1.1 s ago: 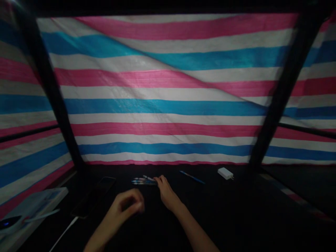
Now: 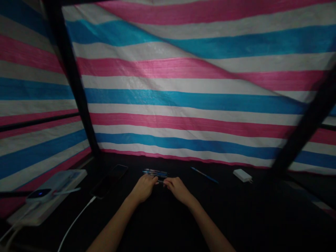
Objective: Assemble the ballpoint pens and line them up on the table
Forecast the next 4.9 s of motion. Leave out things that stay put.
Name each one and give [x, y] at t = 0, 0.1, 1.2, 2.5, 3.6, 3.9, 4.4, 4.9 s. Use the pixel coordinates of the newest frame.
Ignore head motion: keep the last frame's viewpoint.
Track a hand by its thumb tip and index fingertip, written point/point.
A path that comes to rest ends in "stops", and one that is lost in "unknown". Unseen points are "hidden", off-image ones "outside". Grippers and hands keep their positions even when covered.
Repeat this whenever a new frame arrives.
right hand: [165, 181]/[163, 188] [164, 181]/[162, 187] [164, 180]/[161, 177] [163, 186]/[160, 178] [167, 179]/[164, 181] stops

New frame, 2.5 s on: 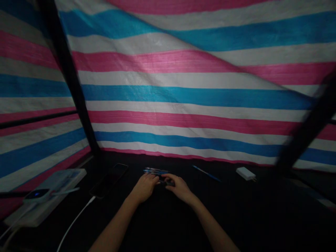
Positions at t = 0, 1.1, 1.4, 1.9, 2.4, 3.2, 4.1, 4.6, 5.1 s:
dark ballpoint pen: [162, 182] [162, 180] [162, 180] [161, 179] [161, 179] [161, 179] [166, 177] [181, 181] [181, 182]
left hand: [158, 183]/[158, 183] [157, 180]/[157, 182] [157, 180]/[157, 182] [157, 180]/[158, 182] [157, 180]/[158, 182] [158, 179]/[158, 180] [104, 201]/[105, 187] [103, 186]/[104, 175] [104, 196]/[103, 185]
right hand: [164, 185]/[161, 177] [168, 178]/[165, 180] [169, 179]/[166, 179] [168, 179]/[166, 180] [166, 182]/[164, 179] [166, 180]/[163, 179] [164, 180]/[164, 177] [168, 183]/[170, 190] [167, 186]/[168, 191]

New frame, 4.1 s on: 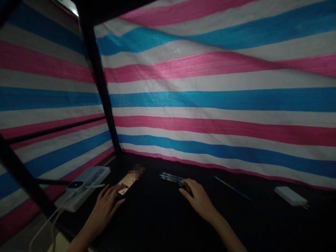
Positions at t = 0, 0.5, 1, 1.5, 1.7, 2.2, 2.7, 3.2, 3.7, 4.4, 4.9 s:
dark ballpoint pen: [184, 186] [200, 193] [200, 194] [198, 194] [197, 193] [195, 195] [198, 196] [190, 198] [190, 199] [189, 199] [173, 189]
left hand: [124, 200]/[125, 186] [124, 185]/[125, 175] [124, 196]/[123, 185] [137, 181]/[128, 168] [137, 178]/[130, 169] [137, 179]/[132, 171] [140, 174]/[129, 166] [138, 177]/[131, 169] [135, 173]/[129, 167] [117, 192]/[116, 181] [122, 193]/[126, 184]
right hand: [181, 189]/[181, 185] [186, 193]/[188, 201] [184, 196]/[185, 201] [179, 198]/[181, 200] [178, 199]/[180, 200] [177, 201]/[179, 200] [178, 201]/[178, 201] [175, 204]/[175, 204] [172, 203]/[175, 202] [173, 204]/[172, 197] [180, 194]/[166, 179]

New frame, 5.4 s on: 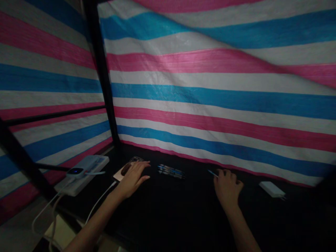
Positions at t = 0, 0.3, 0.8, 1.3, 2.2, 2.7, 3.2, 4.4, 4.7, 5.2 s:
blue ballpoint pen: [223, 179] [225, 180] [206, 169] [177, 180] [175, 182] [176, 182] [176, 183] [176, 180] stops
left hand: [150, 176]/[151, 167] [175, 183]/[174, 180] [170, 177]/[170, 179] [173, 180]/[172, 181] [172, 182]/[171, 183] [173, 183]/[172, 184] [174, 185]/[173, 185] [173, 182]/[172, 183] stops
right hand: [217, 176]/[218, 171] [229, 185]/[229, 183] [210, 173]/[208, 170] [181, 182]/[176, 183] [181, 182]/[177, 182] [181, 181]/[176, 178] [179, 185]/[176, 176] [181, 183]/[179, 180] [184, 182]/[181, 179] [184, 182]/[181, 180]

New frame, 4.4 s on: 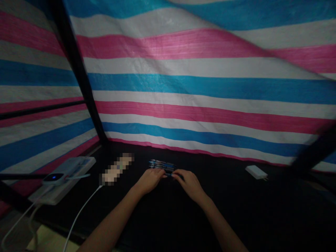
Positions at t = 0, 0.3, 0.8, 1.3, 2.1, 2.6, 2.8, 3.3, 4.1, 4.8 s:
blue ballpoint pen: [168, 174] [168, 174] [168, 174] [169, 173] [169, 172] [170, 174] [170, 174] [178, 175] [189, 178] [186, 179]
left hand: [165, 176]/[164, 177] [165, 175]/[164, 176] [165, 175]/[163, 176] [165, 175]/[165, 175] [165, 172]/[166, 173] [165, 174]/[166, 177] [165, 175]/[166, 176] [167, 177]/[167, 164] [159, 167]/[159, 163] [159, 167]/[159, 168]
right hand: [173, 177]/[171, 173] [175, 176]/[173, 173] [176, 175]/[173, 173] [174, 175]/[171, 168] [177, 170]/[176, 177] [178, 173]/[177, 176] [178, 174]/[178, 178] [171, 175]/[169, 173] [172, 176]/[177, 180] [170, 178]/[175, 182]

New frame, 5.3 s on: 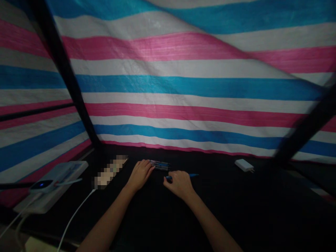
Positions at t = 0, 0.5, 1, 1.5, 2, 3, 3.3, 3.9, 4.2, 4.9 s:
blue ballpoint pen: [182, 176] [173, 176] [163, 176] [159, 171] [159, 170] [163, 174] stops
left hand: [153, 167]/[154, 168] [162, 180]/[162, 175] [159, 176]/[156, 174] [151, 169]/[152, 166] [154, 173]/[154, 166] [155, 172]/[157, 174] [154, 172]/[156, 174] [155, 172]/[156, 175] [155, 172]/[156, 175] [158, 174]/[159, 176]
right hand: [165, 177]/[170, 180] [168, 183]/[162, 176] [170, 177]/[165, 171] [169, 175]/[163, 170] [169, 176]/[166, 175] [164, 176]/[163, 179] [166, 176]/[166, 174] [165, 173]/[163, 168] [166, 175]/[164, 164] [166, 175]/[162, 175]

